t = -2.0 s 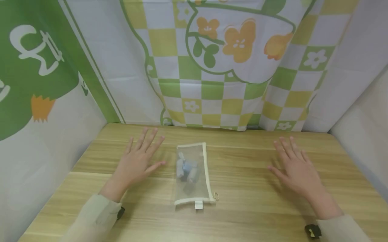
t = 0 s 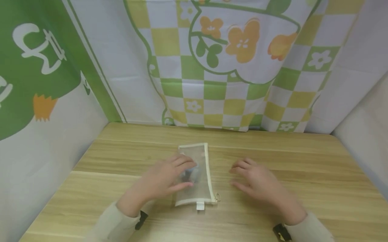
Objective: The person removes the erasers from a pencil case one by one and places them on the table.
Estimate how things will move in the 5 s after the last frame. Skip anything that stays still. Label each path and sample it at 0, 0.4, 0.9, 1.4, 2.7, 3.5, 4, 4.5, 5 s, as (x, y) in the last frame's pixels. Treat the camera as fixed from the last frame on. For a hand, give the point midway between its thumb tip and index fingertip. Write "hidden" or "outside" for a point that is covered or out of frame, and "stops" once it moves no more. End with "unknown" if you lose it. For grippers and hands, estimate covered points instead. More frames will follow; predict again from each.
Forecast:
translucent mesh pencil case: (195, 175) (195, 175) (195, 175) (195, 173) (193, 171) (194, 167) stops
left hand: (190, 172) (194, 180) (198, 189) (199, 193) (195, 199) (193, 195) (191, 193) (189, 192) (187, 189)
right hand: (225, 176) (217, 183) (213, 193) (211, 197) (206, 196) (203, 191) (202, 186) (200, 184) (199, 182)

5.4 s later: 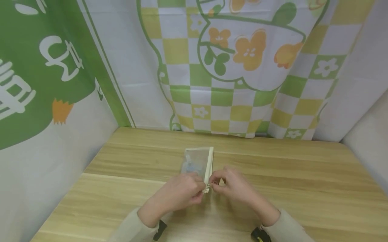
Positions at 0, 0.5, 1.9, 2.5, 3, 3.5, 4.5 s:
left hand: (194, 192) (190, 191) (193, 193) (191, 193) (192, 196) (190, 199) (187, 199)
right hand: (205, 185) (203, 182) (207, 176) (207, 172) (207, 170) (207, 169) (208, 165)

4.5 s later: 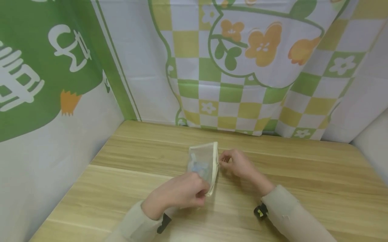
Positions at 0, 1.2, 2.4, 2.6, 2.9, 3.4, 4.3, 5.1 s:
translucent mesh pencil case: (203, 169) (203, 171) (205, 172) (204, 171) (205, 172) (211, 164) (216, 165) (216, 166)
left hand: (193, 196) (192, 198) (192, 199) (192, 199) (192, 200) (195, 204) (211, 172) (219, 162)
right hand: (214, 162) (215, 156) (218, 151) (218, 150) (219, 149) (225, 142) (228, 150) (220, 164)

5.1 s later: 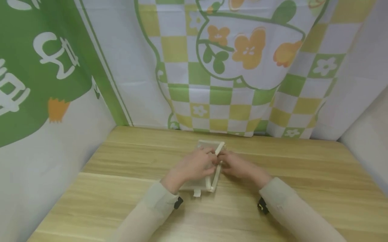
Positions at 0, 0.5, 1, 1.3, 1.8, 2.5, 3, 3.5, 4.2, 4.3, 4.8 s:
translucent mesh pencil case: (209, 168) (207, 166) (204, 165) (202, 163) (198, 161) (197, 167) (197, 170) (199, 171) stops
left hand: (211, 165) (203, 159) (196, 154) (193, 151) (185, 148) (181, 151) (183, 155) (185, 157) stops
right hand: (213, 166) (212, 167) (211, 168) (212, 169) (210, 167) (207, 182) (207, 188) (208, 188) (202, 173) (200, 173) (194, 175)

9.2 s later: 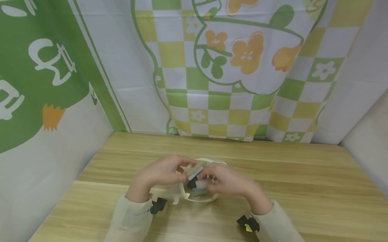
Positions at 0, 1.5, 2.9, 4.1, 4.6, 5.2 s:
pale gray eraser: (204, 184) (212, 176) (225, 167) (240, 160) (246, 157) (251, 158)
right hand: (198, 181) (207, 176) (219, 167) (233, 160) (240, 156) (245, 157)

